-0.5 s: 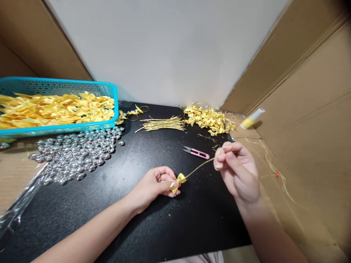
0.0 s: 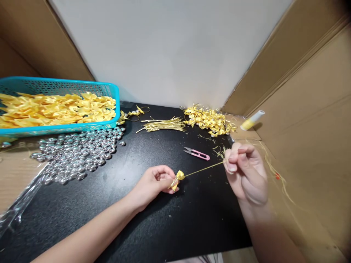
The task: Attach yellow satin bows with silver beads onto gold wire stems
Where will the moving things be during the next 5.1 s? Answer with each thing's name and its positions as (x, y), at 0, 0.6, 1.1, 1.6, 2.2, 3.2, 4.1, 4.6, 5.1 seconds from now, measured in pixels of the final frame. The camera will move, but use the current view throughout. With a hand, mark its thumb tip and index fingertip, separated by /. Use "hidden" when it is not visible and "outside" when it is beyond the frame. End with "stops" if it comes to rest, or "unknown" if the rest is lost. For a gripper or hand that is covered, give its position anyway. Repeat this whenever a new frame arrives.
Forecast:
yellow satin bow with silver bead and gold loop: (177, 180) (175, 174) (171, 158) (172, 173) (176, 190) (169, 189) (176, 181) (183, 168) (185, 168)
gold thread with needle: (204, 169) (200, 168) (187, 166) (181, 167) (190, 204) (178, 178) (187, 182) (184, 155) (180, 159)
left hand: (182, 182)/(173, 182) (177, 172)/(178, 173) (168, 165)/(162, 153) (170, 163)/(164, 178) (184, 179)/(180, 188) (169, 180)/(166, 192) (176, 178)/(181, 179) (176, 188)/(186, 164) (174, 187)/(185, 173)
right hand: (238, 155)/(241, 154) (230, 162)/(232, 161) (197, 176)/(196, 175) (189, 165)/(187, 164) (178, 170)/(173, 171) (180, 168)/(182, 173) (182, 168)/(182, 171) (193, 157)/(192, 161) (192, 158)/(189, 161)

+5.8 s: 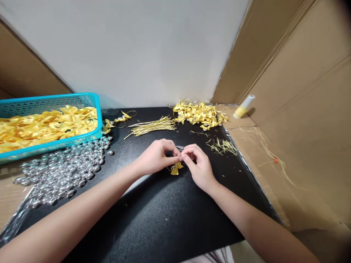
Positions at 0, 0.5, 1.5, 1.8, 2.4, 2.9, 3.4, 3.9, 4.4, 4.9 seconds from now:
yellow satin bow with silver bead and gold loop: (176, 168) (177, 168) (180, 175) (182, 180) (185, 191) (185, 196) (185, 197) (185, 205) (185, 219) (185, 214)
gold thread with needle: (179, 159) (178, 159) (182, 162) (184, 162) (184, 167) (184, 170) (185, 173) (185, 176) stops
left hand: (183, 158)/(181, 162) (176, 162)/(174, 164) (180, 171)/(177, 175) (182, 175)/(180, 180) (186, 186)/(182, 193) (186, 189)/(183, 197) (184, 190)/(182, 197) (182, 203)/(181, 207) (181, 214)/(182, 220) (184, 207)/(183, 214)
right hand: (183, 155)/(182, 159) (184, 152)/(183, 156) (190, 144)/(191, 148) (190, 144)/(192, 147) (188, 145)/(190, 149) (186, 147)/(188, 150) (185, 149)/(187, 152) (185, 150)/(187, 152) (188, 147)/(189, 150) (192, 144)/(192, 147)

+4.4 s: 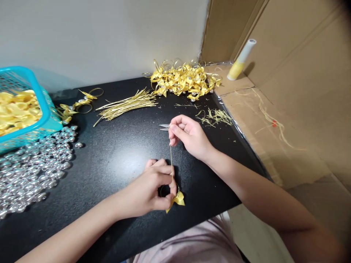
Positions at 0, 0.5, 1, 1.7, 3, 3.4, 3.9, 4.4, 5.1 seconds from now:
yellow satin bow with silver bead and gold loop: (177, 199) (176, 195) (178, 195) (159, 160) (153, 153) (151, 150) (154, 151) (154, 152) (155, 149)
gold thread with needle: (171, 158) (171, 159) (171, 163) (166, 158) (170, 182) (172, 178) (173, 182) (172, 179) (175, 181)
left hand: (172, 195)/(174, 201) (174, 189)/(174, 195) (168, 177)/(169, 175) (159, 151)/(161, 151) (144, 154)/(149, 158) (144, 151)/(146, 163) (147, 156)/(151, 163) (149, 157)/(153, 161) (152, 152)/(157, 153)
right hand: (167, 125)/(172, 128) (171, 120)/(175, 124) (171, 120)/(175, 123) (179, 129)/(180, 133) (155, 154)/(161, 161) (162, 149)/(164, 150) (163, 153)/(161, 155) (161, 149)/(161, 156) (162, 149)/(163, 155)

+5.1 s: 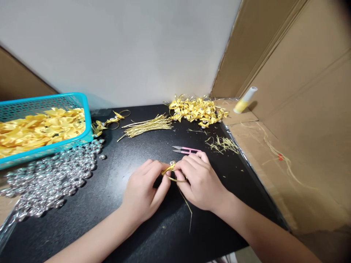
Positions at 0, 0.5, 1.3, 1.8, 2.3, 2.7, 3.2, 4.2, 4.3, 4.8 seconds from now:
yellow satin bow with silver bead and gold loop: (171, 169) (169, 170) (169, 171) (170, 168) (167, 160) (170, 166) (173, 172) (177, 168) stops
gold thread with needle: (187, 204) (187, 203) (185, 200) (184, 201) (168, 178) (171, 192) (172, 194) (172, 192) stops
left hand: (168, 172)/(172, 173) (166, 173)/(166, 180) (170, 171)/(168, 186) (170, 167)/(169, 183) (167, 163)/(167, 173) (169, 171)/(171, 178) (169, 174)/(171, 185) (165, 168)/(159, 188) (163, 167)/(158, 188) (156, 163)/(152, 186)
right hand: (178, 171)/(177, 175) (177, 170)/(178, 177) (179, 171)/(176, 174) (176, 173)/(177, 173) (166, 197)/(166, 194) (177, 170)/(177, 173) (181, 171)/(184, 182) (184, 162)/(187, 176) (185, 162)/(188, 175) (187, 160)/(191, 175)

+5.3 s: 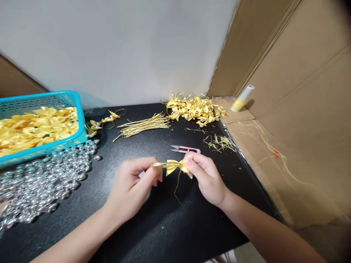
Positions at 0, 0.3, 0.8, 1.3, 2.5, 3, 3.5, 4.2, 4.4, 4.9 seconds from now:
yellow satin bow with silver bead and gold loop: (178, 167) (177, 166) (176, 167) (177, 167) (164, 156) (164, 154) (166, 155) (166, 156) (158, 148) (151, 152)
pink thread snips: (185, 149) (185, 149) (185, 149) (185, 149) (199, 144) (182, 167) (184, 166) (184, 166) (187, 165) (184, 155)
gold thread with needle: (176, 189) (175, 190) (175, 190) (175, 189) (173, 185) (169, 173) stops
left hand: (157, 163)/(154, 185) (167, 168)/(164, 182) (166, 162)/(159, 180) (157, 158)/(152, 178) (161, 156)/(161, 173) (160, 154)/(161, 172) (162, 156)/(163, 175) (162, 157)/(161, 174) (151, 148)/(151, 167) (140, 150)/(147, 169)
right hand: (186, 158)/(191, 174) (185, 159)/(190, 175) (180, 161)/(183, 173) (183, 161)/(186, 174) (197, 151)/(192, 148) (180, 172)/(176, 165) (181, 169)/(176, 165) (181, 169)/(177, 167) (184, 169)/(180, 163) (183, 156)/(183, 153)

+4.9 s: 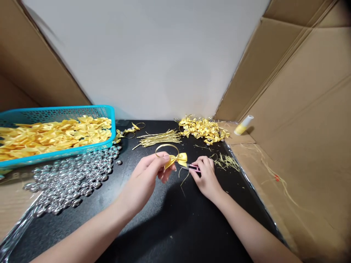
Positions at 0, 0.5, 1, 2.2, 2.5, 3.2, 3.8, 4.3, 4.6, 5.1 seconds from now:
yellow satin bow with silver bead and gold loop: (177, 159) (181, 140) (177, 140) (175, 148) (176, 150) (170, 143) (173, 148) (178, 145) (179, 146) (178, 155)
pink thread snips: (192, 168) (201, 167) stops
left hand: (170, 156)/(172, 172) (173, 139)/(170, 154) (171, 143)/(173, 150) (173, 146)/(170, 162) (174, 147)/(172, 161) (161, 139)/(165, 156) (166, 139)/(168, 161) (167, 135)/(167, 136) (176, 139)/(174, 143) (176, 151)/(172, 155)
right hand: (191, 169)/(191, 167) (188, 139)/(190, 147) (186, 142)/(184, 144) (190, 151)/(192, 157) (186, 148)/(189, 156) (193, 137)/(195, 147) (178, 138)/(182, 158) (180, 134)/(189, 148) (181, 134)/(188, 149) (179, 148)/(181, 151)

